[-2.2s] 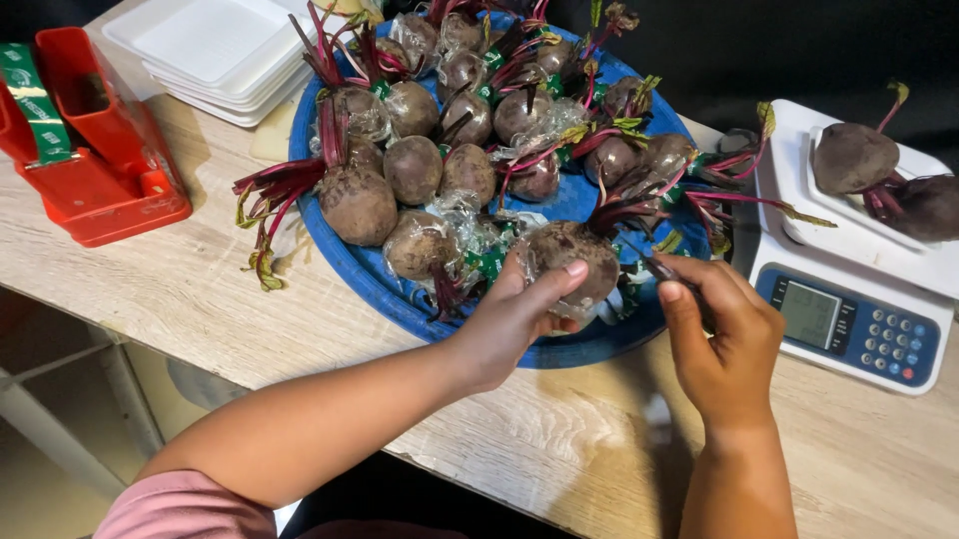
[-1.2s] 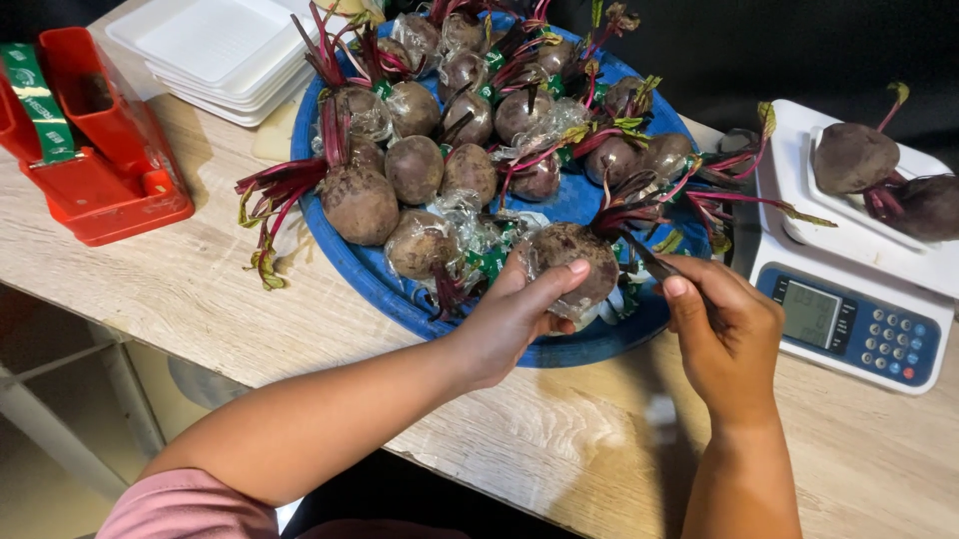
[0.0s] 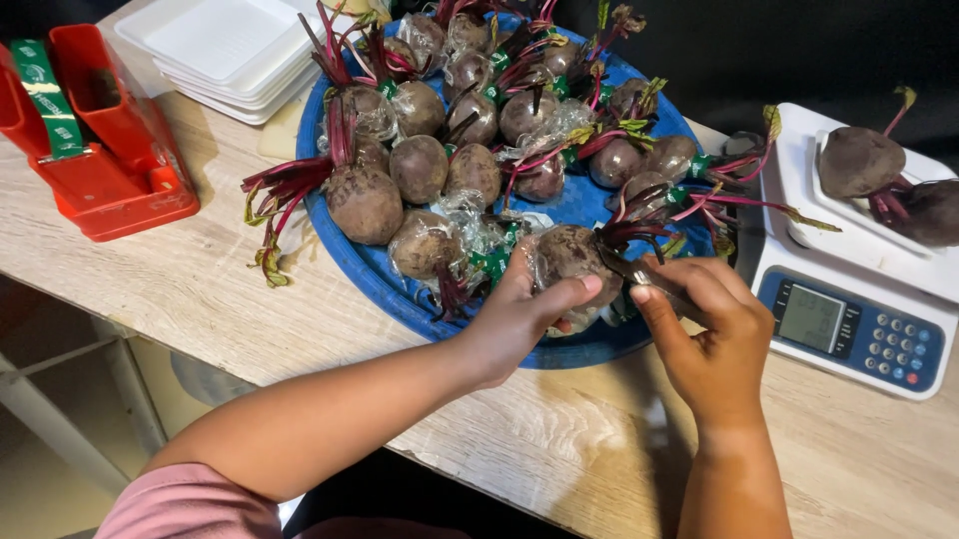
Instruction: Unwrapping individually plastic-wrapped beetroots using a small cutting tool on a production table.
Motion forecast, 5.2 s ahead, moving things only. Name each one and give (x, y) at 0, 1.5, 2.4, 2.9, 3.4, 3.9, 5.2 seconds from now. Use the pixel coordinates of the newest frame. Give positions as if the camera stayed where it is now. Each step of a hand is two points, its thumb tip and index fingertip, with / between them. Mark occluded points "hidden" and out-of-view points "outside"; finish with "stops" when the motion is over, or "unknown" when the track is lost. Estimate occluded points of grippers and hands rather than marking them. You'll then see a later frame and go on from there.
small knife with green handle: (653, 283) (656, 290) (658, 283) (653, 270) (673, 295) (672, 294) (673, 275)
left hand: (592, 288)/(548, 249) (598, 286)/(569, 262) (597, 286)/(557, 257) (579, 257)/(553, 256) (613, 303)/(552, 222) (603, 309)/(566, 231) (612, 300)/(564, 239)
right hand: (637, 281)/(649, 273) (633, 282)/(644, 277) (632, 279)/(654, 269) (662, 278)/(655, 263) (652, 291)/(661, 283) (657, 295)/(659, 287) (648, 280)/(679, 264)

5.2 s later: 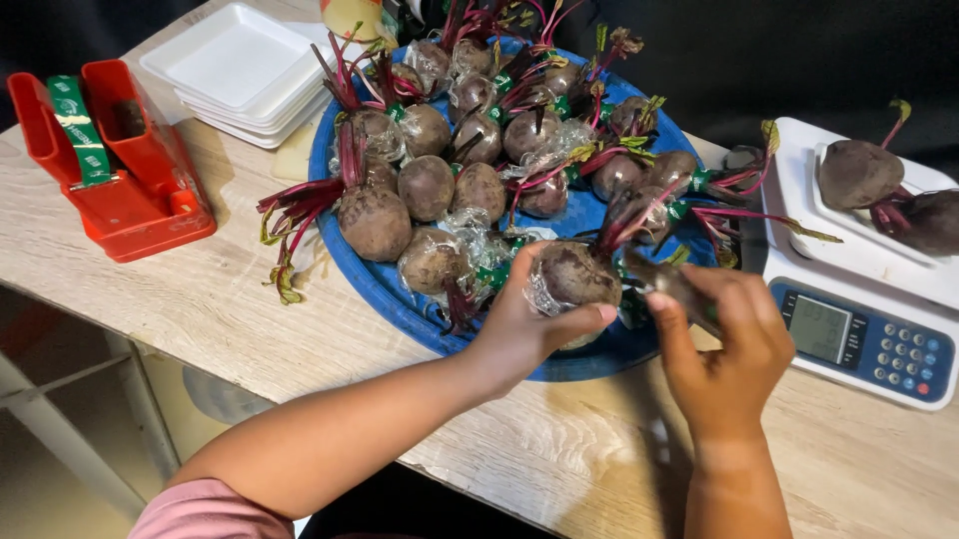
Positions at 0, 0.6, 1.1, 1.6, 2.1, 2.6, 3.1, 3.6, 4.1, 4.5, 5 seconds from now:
small knife with green handle: (674, 287) (664, 302) (653, 290) (652, 302) (671, 300) (659, 302) (646, 298) (639, 305) (633, 314) (639, 298) (646, 305)
left hand: (615, 312)/(567, 253) (616, 320)/(560, 238) (615, 315)/(559, 240) (613, 317)/(562, 242) (609, 313)/(553, 239) (604, 313)/(547, 236) (588, 316)/(550, 246) (580, 321)/(549, 240) (586, 324)/(551, 241) (597, 320)/(549, 237) (597, 311)/(553, 238)
right hand: (650, 292)/(680, 277) (640, 302)/(654, 294) (668, 286)/(646, 305) (671, 283)/(645, 319) (660, 296)/(654, 291) (639, 299)/(651, 296) (661, 288)/(643, 322) (652, 292)/(640, 320) (644, 296)/(625, 330) (656, 290)/(640, 304) (629, 308)/(639, 295)

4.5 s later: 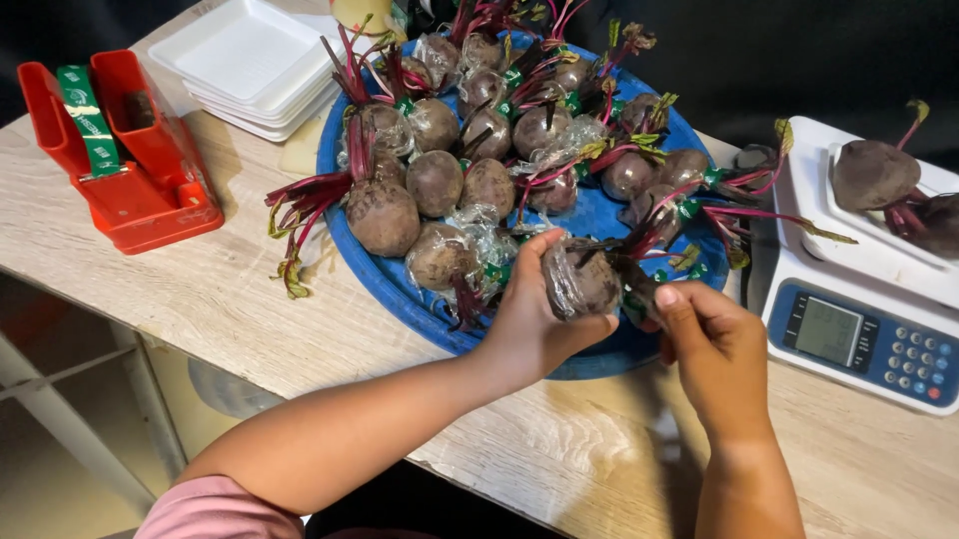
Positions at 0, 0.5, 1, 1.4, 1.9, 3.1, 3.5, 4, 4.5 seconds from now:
small knife with green handle: (647, 295) (655, 302) (668, 306) (668, 304) (661, 303) (662, 301) (706, 281) (678, 292) (661, 300)
left hand: (605, 317)/(557, 232) (606, 308)/(561, 233) (609, 309)/(563, 237) (608, 311)/(562, 236) (604, 313)/(554, 236) (616, 323)/(566, 250) (599, 296)/(558, 240) (627, 319)/(564, 232) (627, 327)/(571, 234)
right hand: (665, 288)/(648, 301) (638, 305)/(648, 292) (652, 316)/(663, 305) (646, 306)/(659, 298) (638, 303)/(648, 294) (634, 292)/(662, 285) (701, 280)/(706, 282) (705, 276)/(677, 305) (677, 282)/(657, 311)

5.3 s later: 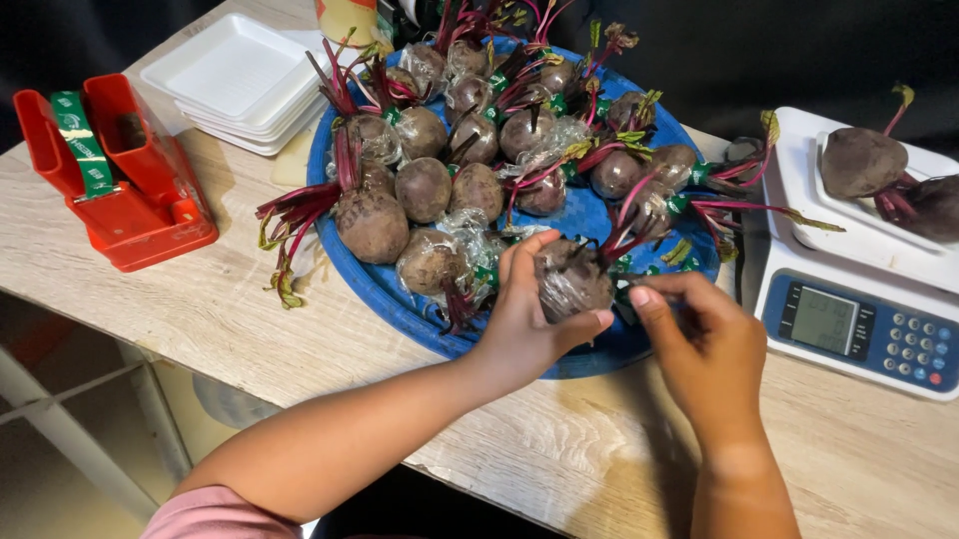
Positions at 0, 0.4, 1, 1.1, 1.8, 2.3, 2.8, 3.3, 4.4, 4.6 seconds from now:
beetroot partly wrapped in clear plastic: (574, 281) (571, 285) (566, 281) (567, 281) (572, 287) (563, 283) (554, 273) (543, 259) (580, 259) (570, 259)
small knife with green handle: (659, 295) (653, 300) (645, 306) (645, 306) (646, 307) (686, 286) (658, 309) (633, 319) (638, 304) (638, 305)
left hand: (608, 320)/(558, 239) (602, 314)/(559, 236) (595, 316)/(555, 235) (595, 319)/(556, 237) (597, 325)/(566, 247) (598, 323)/(554, 238) (587, 300)/(551, 248) (510, 243)/(530, 220) (556, 271)/(540, 212) (550, 276)/(533, 214)
right hand: (637, 291)/(641, 288) (627, 305)/(645, 294) (613, 301)/(637, 296) (612, 300)/(634, 294) (612, 303)/(633, 297) (659, 279)/(684, 279) (629, 297)/(628, 295) (614, 300)/(610, 276) (655, 282)/(629, 281) (654, 282)/(626, 280)

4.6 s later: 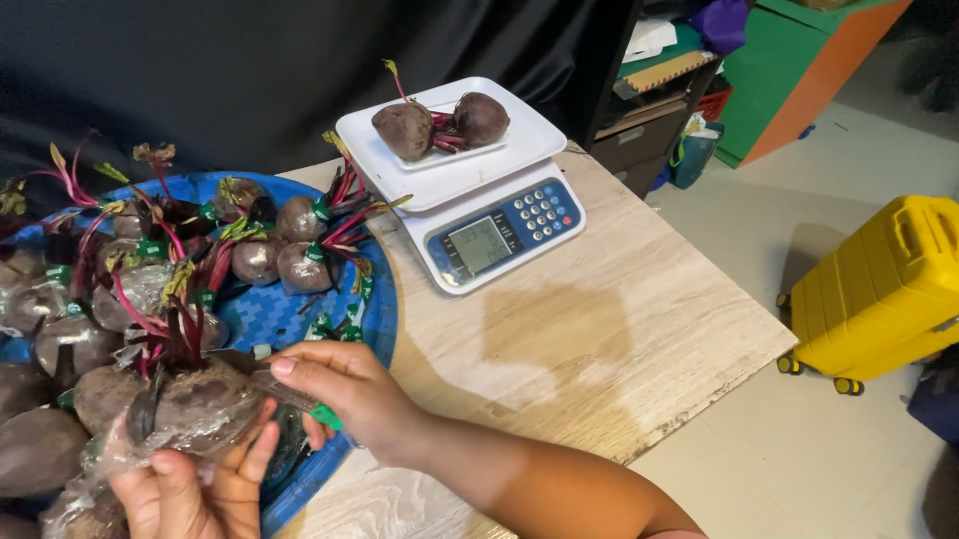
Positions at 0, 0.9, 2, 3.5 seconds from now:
beetroot partly wrapped in clear plastic: (199, 407) (214, 418) (214, 430) (210, 429)
small knife with green handle: (288, 392) (311, 362) (310, 373) (302, 379)
left hand: (167, 456)/(127, 401) (191, 435)/(212, 414) (256, 450)/(164, 406) (243, 445)/(166, 396)
right hand: (276, 368)/(264, 380) (308, 347)/(324, 354) (302, 350)/(323, 367) (292, 360)/(326, 372)

